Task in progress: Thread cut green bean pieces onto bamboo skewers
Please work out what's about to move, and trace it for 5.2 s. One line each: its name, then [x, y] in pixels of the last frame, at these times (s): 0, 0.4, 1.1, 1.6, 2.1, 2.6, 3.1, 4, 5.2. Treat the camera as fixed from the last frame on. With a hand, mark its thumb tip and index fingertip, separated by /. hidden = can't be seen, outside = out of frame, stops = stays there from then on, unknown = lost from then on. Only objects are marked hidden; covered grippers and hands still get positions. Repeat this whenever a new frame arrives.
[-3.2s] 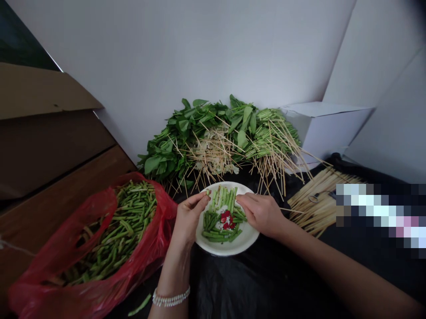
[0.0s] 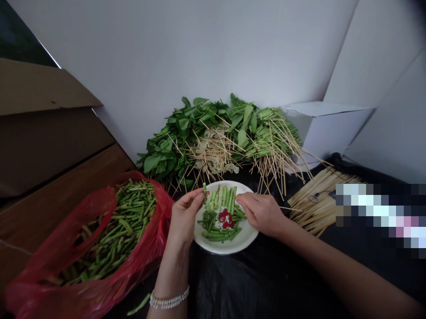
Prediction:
bamboo skewer with a row of green beans: [232, 198] [232, 198] [232, 199] [232, 197] [210, 182] [266, 103] [297, 93] hidden hidden
cut green bean piece: [204, 191] [207, 193] [209, 195] [210, 192] [184, 184] hidden hidden hidden hidden
left hand: [205, 195]/[203, 190] [208, 196]/[206, 191] [209, 197]/[207, 196] [212, 197]/[211, 194] [194, 190]/[190, 189] [218, 198]/[215, 189] [224, 205]/[225, 200] [224, 205]/[225, 200] [221, 203]/[222, 200]
right hand: [245, 203]/[237, 204] [245, 204]/[237, 205] [244, 204]/[236, 206] [244, 203]/[236, 203] [258, 181]/[249, 175] [279, 162]/[271, 164] [297, 136]/[291, 141] [315, 146]/[316, 150] [294, 209]/[284, 211]

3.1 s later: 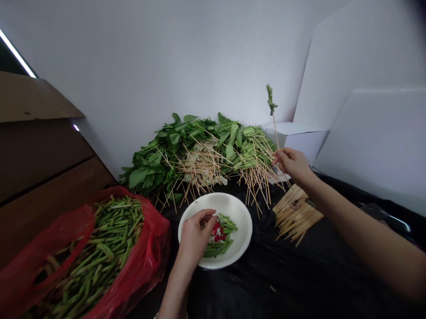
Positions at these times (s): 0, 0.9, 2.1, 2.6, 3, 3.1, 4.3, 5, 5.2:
thin bamboo skewer: hidden hidden hidden [258, 201] [252, 203] [251, 203] [250, 205] [254, 215] [253, 211]
cut green bean piece: hidden hidden hidden hidden hidden hidden [203, 210] [214, 211] [206, 208]
left hand: [217, 218]/[218, 212] [217, 218]/[217, 213] [213, 216]/[214, 213] [210, 216]/[211, 213] [209, 216]/[210, 213] [209, 216]/[210, 213] [205, 208]/[204, 201] [214, 212]/[216, 207] [207, 209]/[207, 202]
right hand: [276, 152]/[272, 156] [291, 160]/[292, 164] [279, 217]/[272, 219] [231, 218]/[232, 219] [222, 220]/[222, 218] [222, 216]/[223, 214] [215, 219]/[217, 212] [229, 218]/[219, 195] [228, 213]/[219, 203]

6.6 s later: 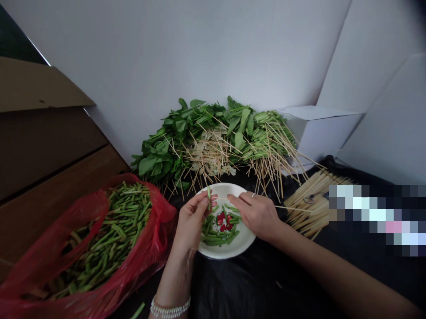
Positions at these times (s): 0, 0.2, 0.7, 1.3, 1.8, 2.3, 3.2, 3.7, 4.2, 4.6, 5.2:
cut green bean piece: [209, 198] [210, 199] [212, 199] [214, 200] [226, 201] [230, 195] [229, 192] [224, 197] stops
cut green bean piece: hidden hidden hidden hidden hidden hidden [222, 206] [207, 194] [207, 193] [208, 194] [209, 196]
left hand: [212, 198]/[211, 193] [212, 199]/[211, 192] [213, 200]/[212, 193] [215, 202]/[213, 199] [228, 209]/[227, 206] [233, 222]/[238, 218] [220, 213]/[224, 207] [211, 200]/[209, 194] [210, 199]/[207, 194] [210, 198]/[207, 196] [213, 201]/[210, 199]

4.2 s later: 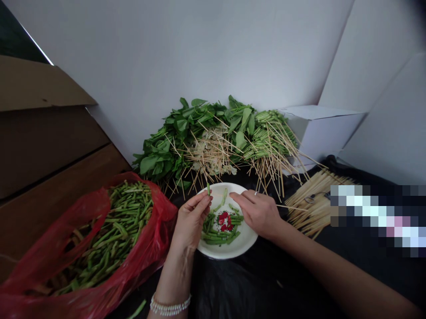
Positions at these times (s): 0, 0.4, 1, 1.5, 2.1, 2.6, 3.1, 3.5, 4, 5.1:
cut green bean piece: [208, 192] [209, 193] [210, 195] [213, 197] [223, 199] [225, 197] stops
left hand: [211, 198]/[208, 193] [211, 197]/[208, 194] [213, 200]/[211, 198] [215, 201]/[212, 200] [223, 207]/[223, 204] [208, 215]/[211, 208] [212, 221]/[215, 218] [217, 204]/[217, 201] [212, 199]/[212, 194] [209, 196]/[209, 192]

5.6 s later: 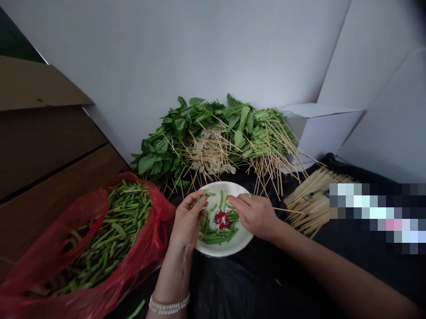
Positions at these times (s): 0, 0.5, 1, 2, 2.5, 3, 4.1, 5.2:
cut green bean piece: [210, 194] [210, 195] [214, 198] [222, 198] stops
cut green bean piece: hidden hidden hidden [202, 207] [203, 200] [204, 193] [207, 193] [210, 195]
left hand: [209, 198]/[204, 192] [208, 197]/[205, 192] [211, 200]/[208, 195] [223, 207]/[217, 193] [223, 203]/[221, 198] [208, 195]/[205, 188] [210, 197]/[207, 191] [211, 198]/[209, 196]

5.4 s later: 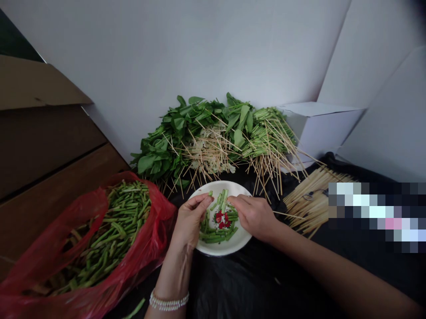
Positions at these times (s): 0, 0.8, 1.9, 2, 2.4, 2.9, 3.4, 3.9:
cut green bean piece: hidden [205, 210] [203, 200] [204, 199] [205, 195] stops
left hand: [214, 199]/[211, 197] [207, 216]/[206, 188] [206, 196]/[203, 189] [206, 196]/[204, 189] [208, 196]/[205, 190] [207, 196]/[205, 191] [209, 197]/[205, 191] [210, 196]/[207, 195]

